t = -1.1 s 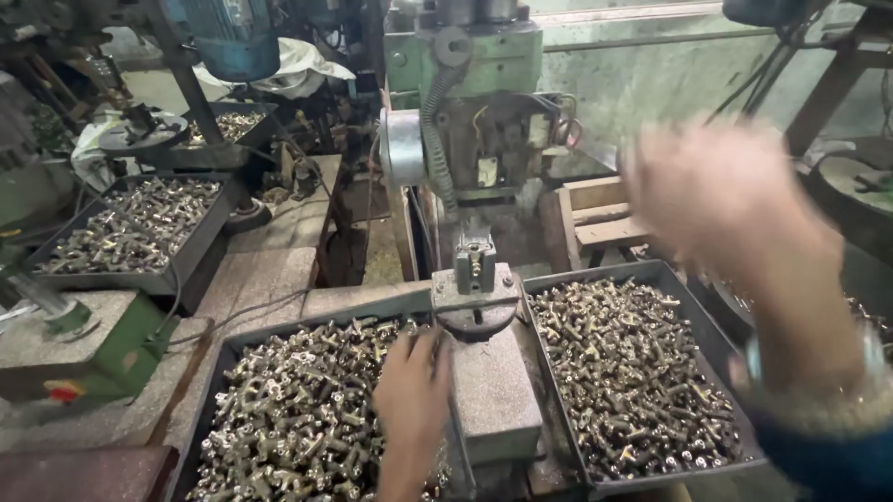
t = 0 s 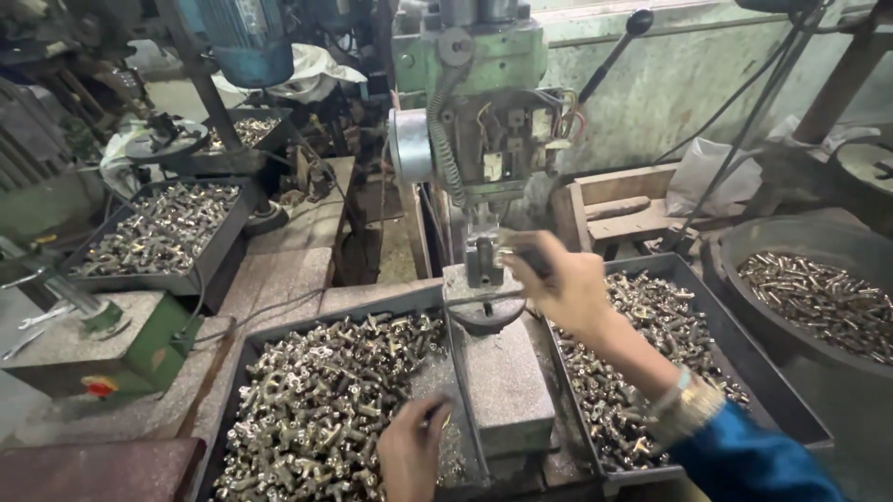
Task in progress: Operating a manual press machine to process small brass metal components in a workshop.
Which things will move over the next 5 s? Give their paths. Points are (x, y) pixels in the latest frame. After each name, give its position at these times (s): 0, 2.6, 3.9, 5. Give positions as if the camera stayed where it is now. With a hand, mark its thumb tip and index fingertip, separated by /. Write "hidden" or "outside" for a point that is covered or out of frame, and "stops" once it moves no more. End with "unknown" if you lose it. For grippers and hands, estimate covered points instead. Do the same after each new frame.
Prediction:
press lever with black ball knob: (610, 61) hidden (567, 201) (611, 63)
left hand: (448, 409)/(443, 395) (397, 392)/(397, 381) (390, 418)/(387, 408) (477, 290)/(474, 272)

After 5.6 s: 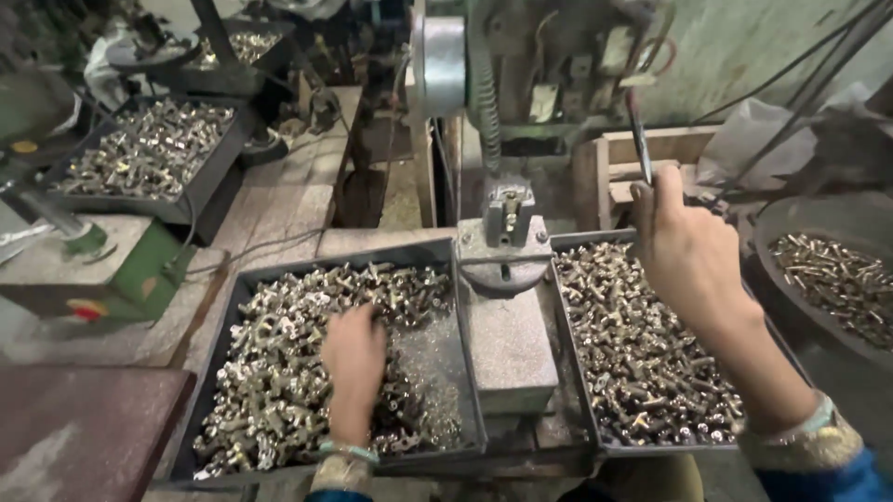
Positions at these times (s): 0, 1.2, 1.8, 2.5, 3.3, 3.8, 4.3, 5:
press lever with black ball knob: (640, 144) outside (640, 146) outside outside (622, 142) outside outside
small brass fitting: hidden hidden hidden (430, 292) (510, 216) (510, 216) (506, 211) hidden
small brass fitting: hidden hidden hidden hidden hidden hidden (423, 287) (514, 215)
left hand: (379, 326)/(375, 317) (524, 222)/(511, 212) (387, 327)/(383, 331) (436, 308)/(424, 298) (413, 257)/(400, 246) (424, 307)/(424, 304) (438, 307)/(416, 284) (498, 241)/(483, 226)
right hand: (640, 192)/(659, 193) (675, 163)/(683, 152) (657, 191)/(685, 204) (510, 235)/(515, 215) outside/(757, 1) (603, 170)/(628, 165) (510, 233)/(510, 212) outside

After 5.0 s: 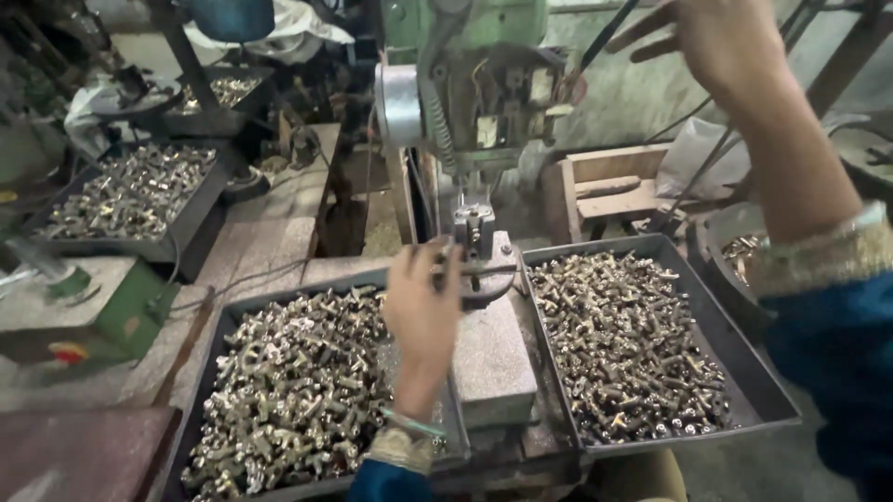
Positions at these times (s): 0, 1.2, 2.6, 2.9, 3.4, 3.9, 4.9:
press lever with black ball knob: (610, 29) (610, 29) (564, 154) (610, 20) (610, 20) (608, 32) hidden
small brass fitting: hidden (395, 353) (474, 228) (474, 228) (579, 220) hidden hidden
small brass fitting: hidden hidden hidden hidden (437, 347) (476, 228) (467, 232)
left hand: (461, 256)/(447, 243) (391, 371)/(403, 354) (400, 411)/(401, 408) (406, 399)/(404, 387) (434, 336)/(438, 338) (487, 236)/(473, 230) (400, 426)/(403, 413)
right hand: outside (481, 242)/(483, 222) (552, 183)/(571, 179) (505, 236)/(512, 215) (561, 223)/(573, 206) outside (545, 233)/(544, 230)

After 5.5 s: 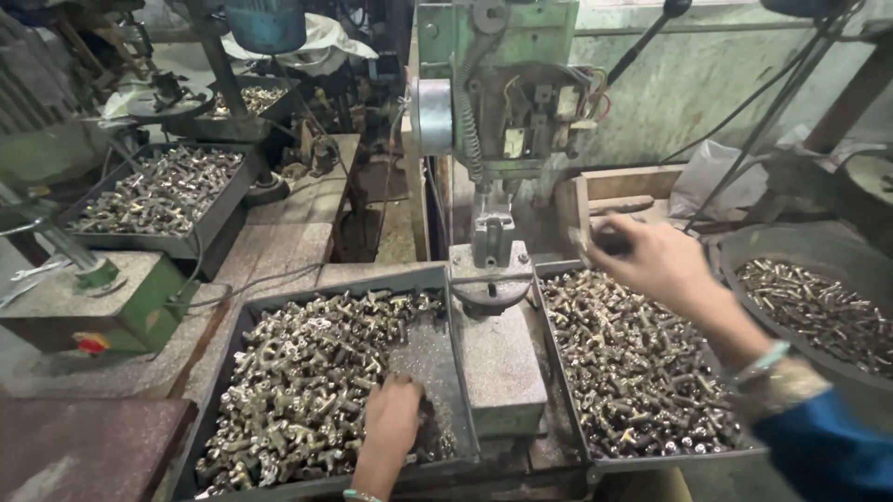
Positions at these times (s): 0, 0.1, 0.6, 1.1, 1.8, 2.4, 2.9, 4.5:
press lever with black ball knob: (639, 47) (639, 47) (645, 35) (643, 55) (646, 91) (600, 183) (640, 46) hidden
small brass fitting: hidden (416, 368) (500, 222) (499, 236) (494, 237) (494, 237) (494, 237) hidden
left hand: (411, 408)/(420, 396) (423, 385)/(425, 374) (506, 234)/(494, 227) (510, 247)/(500, 232) (441, 283)/(435, 269) (414, 384)/(418, 378) (420, 392)/(425, 373) (499, 256)/(487, 246)
right hand: (589, 247)/(598, 231) (627, 245)/(636, 221) outside/(685, 9) (699, 6)/(693, 28) (689, 97)/(713, 107) (574, 213)/(575, 212) (525, 245)/(530, 231) unknown

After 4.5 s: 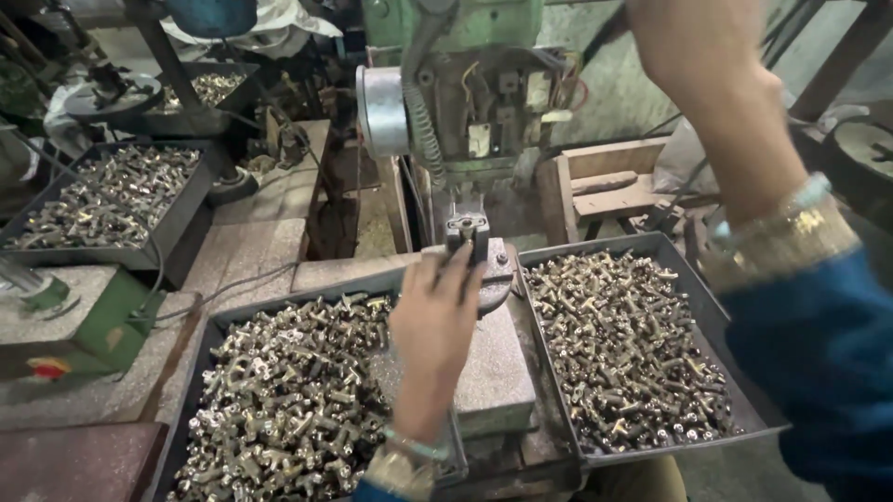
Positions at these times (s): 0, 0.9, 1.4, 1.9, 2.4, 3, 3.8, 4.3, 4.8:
press lever with black ball knob: hidden (603, 24) (603, 24) (578, 102) (558, 162) (615, 17) (620, 131) (575, 173) (555, 139)
small brass fitting: (466, 237) (467, 234) (572, 216) hidden hidden hidden hidden hidden hidden
small brass fitting: hidden hidden hidden hidden hidden (420, 287) (464, 239) stops
left hand: (470, 262)/(457, 251) (380, 388)/(382, 374) (468, 251)/(462, 232) (371, 313)/(358, 300) (388, 372)/(387, 365) (422, 306)/(423, 282) (335, 341)/(332, 331) (387, 401)/(386, 399) (389, 395)/(388, 379)

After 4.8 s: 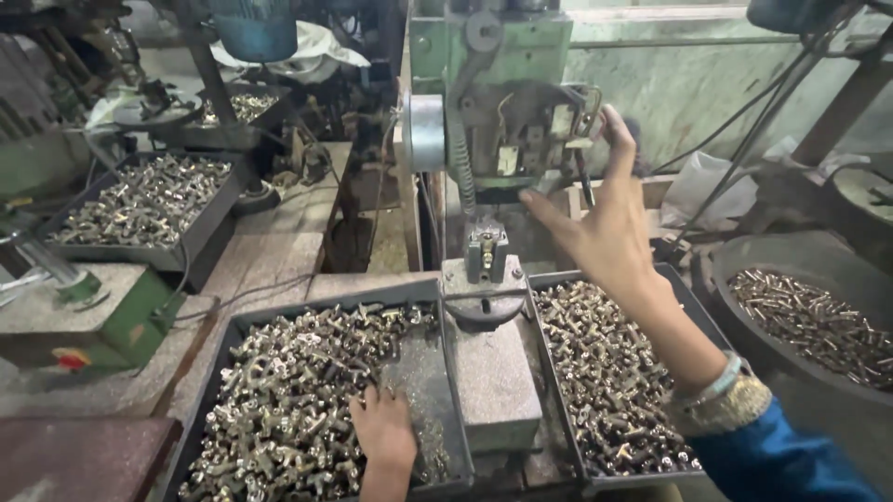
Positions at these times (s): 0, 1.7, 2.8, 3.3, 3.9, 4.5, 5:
press lever with black ball knob: (583, 174) hidden (637, 74) (637, 74) (584, 199) (640, 81) (640, 81)
small brass fitting: hidden hidden (411, 357) (487, 257) (488, 266) (494, 269) hidden
small brass fitting: hidden hidden hidden hidden hidden (404, 395) (490, 261)
left hand: (396, 416)/(396, 399) (389, 443)/(386, 413) (417, 374)/(407, 355) (497, 290)/(484, 266) (398, 438)/(399, 431) (407, 397)/(414, 378) (491, 269)/(485, 254)

